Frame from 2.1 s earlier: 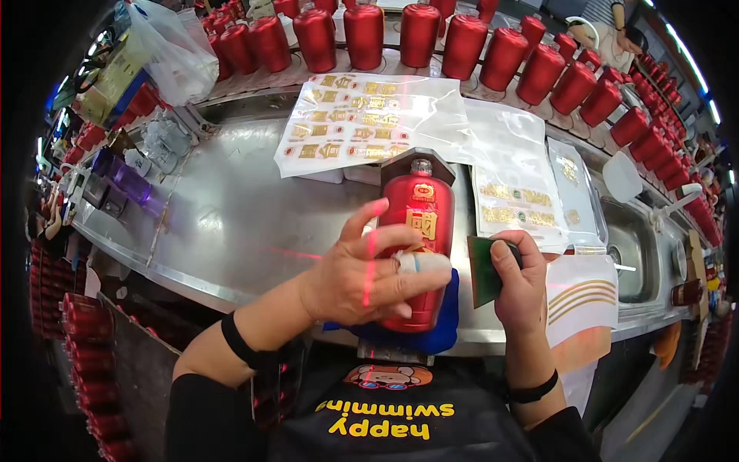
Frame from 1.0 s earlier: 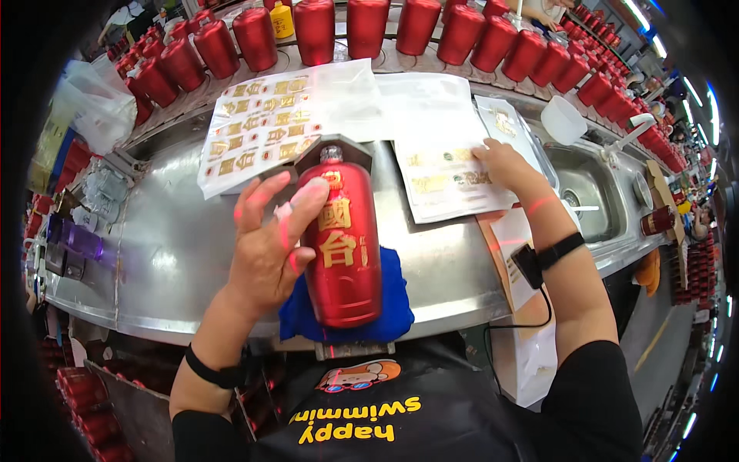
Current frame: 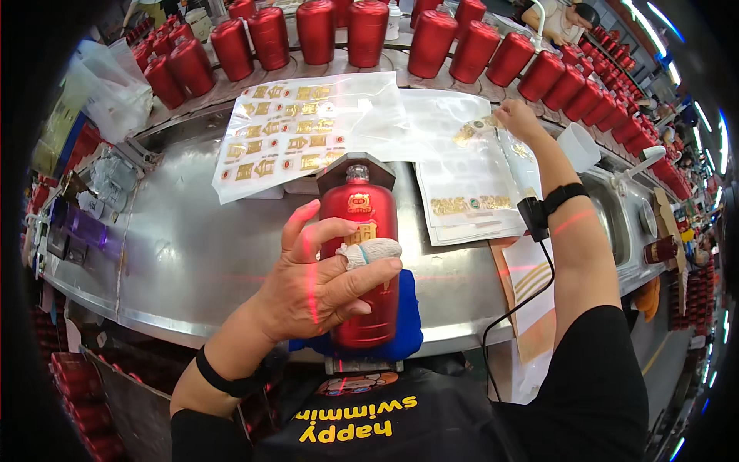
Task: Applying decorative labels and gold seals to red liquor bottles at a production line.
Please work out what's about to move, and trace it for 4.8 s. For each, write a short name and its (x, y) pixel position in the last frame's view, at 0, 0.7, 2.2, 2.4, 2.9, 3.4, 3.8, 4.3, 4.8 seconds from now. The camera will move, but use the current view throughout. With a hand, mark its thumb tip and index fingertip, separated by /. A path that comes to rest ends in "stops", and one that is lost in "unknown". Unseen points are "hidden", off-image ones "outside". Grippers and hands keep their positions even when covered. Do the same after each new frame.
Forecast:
green scraper card: hidden hidden (455, 304) (464, 296) (468, 286) (465, 290) stops
gold band label with green emblem: (476, 127) (440, 239) (359, 317) (363, 314) (371, 302) (371, 298) (373, 292) (371, 295) (371, 298)
left hand: (375, 305)/(394, 265) (410, 242)/(405, 244) (338, 313)/(326, 313) (337, 312)/(327, 312) (345, 306)/(331, 308) (341, 297)/(328, 300) unknown
right hand: (493, 114)/(499, 119) (486, 206)/(462, 183) (430, 320)/(437, 312) (438, 300)/(443, 300) (441, 284)/(450, 289) (440, 284)/(448, 290) (438, 284)/(445, 290) stops

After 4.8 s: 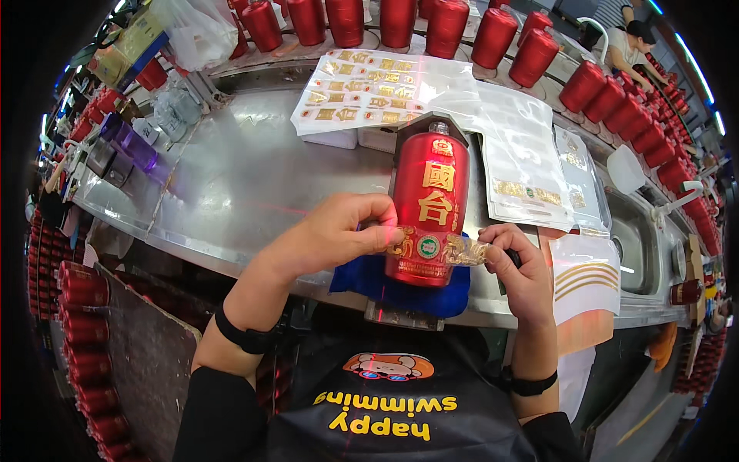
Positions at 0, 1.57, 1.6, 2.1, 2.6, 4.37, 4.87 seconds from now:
green scraper card: (510, 262) hidden hidden hidden hidden (488, 259) (483, 251)
left hand: (400, 237)/(381, 239) (410, 284)/(399, 205) (414, 284)/(405, 207) (415, 227)/(383, 176) (446, 303)/(463, 253) (416, 284)/(419, 225) (416, 283)/(417, 230)
right hand: (488, 251)/(491, 260) (445, 288)/(464, 228) (444, 292)/(458, 237) (441, 287)/(462, 234) (441, 285)/(459, 233) (491, 244)/(489, 232) (485, 244)/(491, 228)

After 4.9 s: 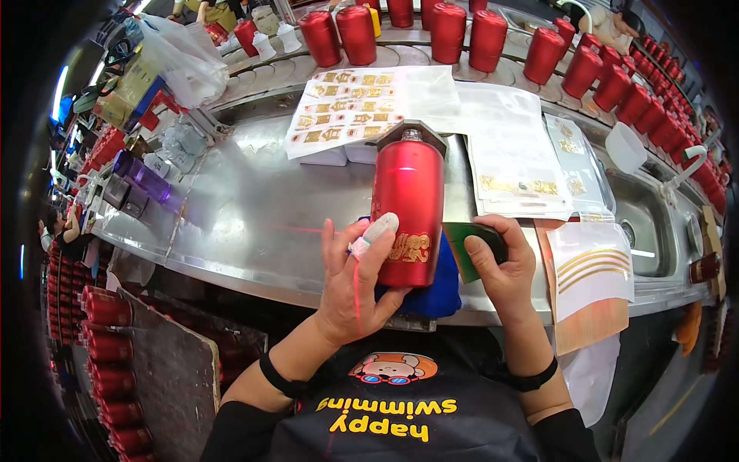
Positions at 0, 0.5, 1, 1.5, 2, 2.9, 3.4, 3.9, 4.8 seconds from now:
green scraper card: (469, 248) (447, 234) (432, 255) (431, 286) (437, 242) (456, 246) (465, 248) (452, 262) (450, 260)
gold band label with green emblem: (410, 247) (400, 247) (390, 245) (417, 244) (410, 242) (407, 244) (416, 241) stops
left hand: (406, 286)/(393, 234) (397, 283)/(368, 218) (405, 281)/(367, 208) (406, 279)/(366, 206) (413, 279)/(370, 207) (404, 279)/(373, 210) (414, 282)/(379, 212) (386, 275)/(366, 219) (389, 254)/(378, 210)
right hand: (469, 241)/(476, 225) (449, 221)/(456, 201) (439, 240)/(438, 218) (426, 267)/(412, 243) (424, 276)/(412, 255) (405, 275)/(400, 251) (462, 235)/(468, 228) (458, 246)/(464, 241) (454, 244)/(458, 240)

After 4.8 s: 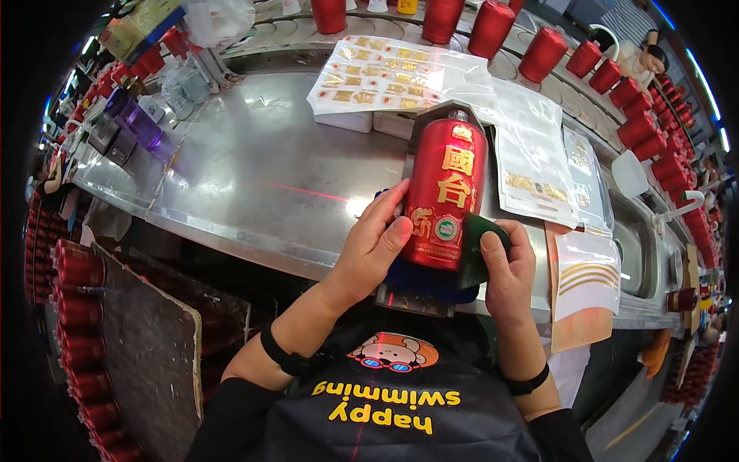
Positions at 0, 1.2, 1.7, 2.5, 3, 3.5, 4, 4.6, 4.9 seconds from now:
green scraper card: (477, 248) (499, 267) (490, 267) (498, 258) (500, 257) (500, 251) hidden hidden hidden
gold band label with green emblem: (446, 228) (453, 231) (445, 228) (445, 228) (445, 228) (443, 228) (487, 237) (456, 227) (455, 227)
left hand: (420, 233)/(406, 185) (421, 268)/(416, 189) (395, 236)/(390, 187) (408, 217)/(414, 169) (402, 210)/(410, 172) (416, 217)/(409, 211) (480, 216)/(489, 201) (422, 201)/(426, 186) (418, 194)/(420, 184)
right hand: (486, 234)/(485, 230) (507, 250)/(509, 240) (490, 252)/(493, 242) (505, 244)/(506, 234) (507, 244)/(508, 234) (510, 242)/(509, 228) (495, 268)/(482, 253) (471, 288)/(463, 259) (470, 288)/(459, 262)

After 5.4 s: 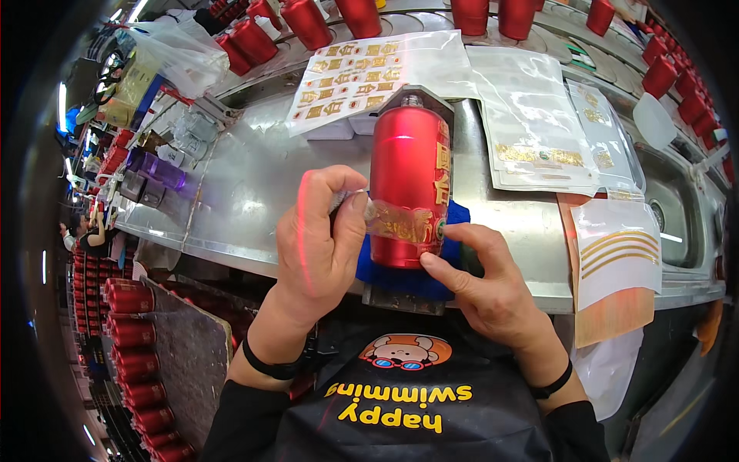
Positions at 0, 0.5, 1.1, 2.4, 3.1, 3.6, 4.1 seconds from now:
left hand: (355, 196)/(354, 186) (383, 232)/(370, 179) (361, 219)/(358, 180) (363, 211)/(355, 180) (376, 215)/(362, 178) (421, 245)/(393, 173) (414, 276)/(431, 250)
right hand: (461, 282)/(429, 258) (476, 275)/(447, 245) (465, 281)/(434, 256) (469, 279)/(443, 240) stops

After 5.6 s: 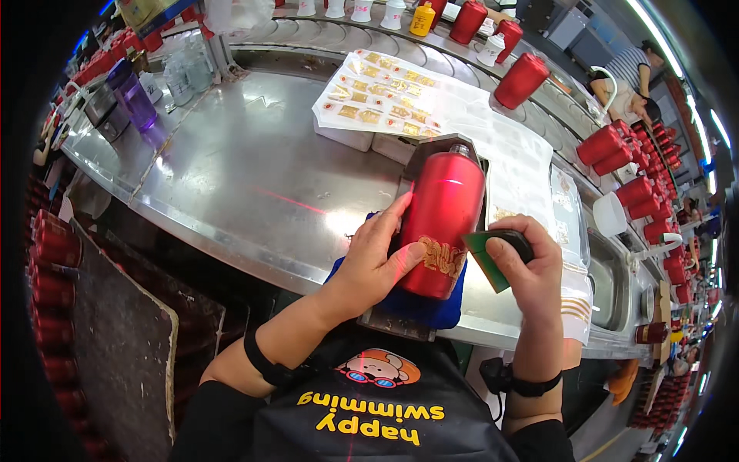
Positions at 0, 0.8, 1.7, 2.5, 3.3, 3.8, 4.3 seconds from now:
green scraper card: (493, 256) (492, 229) hidden hidden hidden hidden hidden
gold band label with green emblem: (441, 256) (442, 258) (436, 257) (436, 258) (425, 247) (420, 241) (422, 238)
thin curved gold strip: (576, 315) (576, 315) (576, 315) (576, 315) (576, 315) (570, 325) (553, 340)
left hand: (423, 248)/(408, 197) (416, 250)/(414, 232) (416, 241)/(419, 210) (431, 304)/(420, 242) (414, 287)/(389, 214) (405, 277)/(386, 212) (405, 273)/(389, 209)
right hand: (490, 240)/(497, 229) (480, 223)/(479, 207) (458, 292)/(450, 259) (460, 295)/(451, 259) (561, 333)/(559, 316) (548, 330)/(551, 318) (539, 343)/(544, 331)

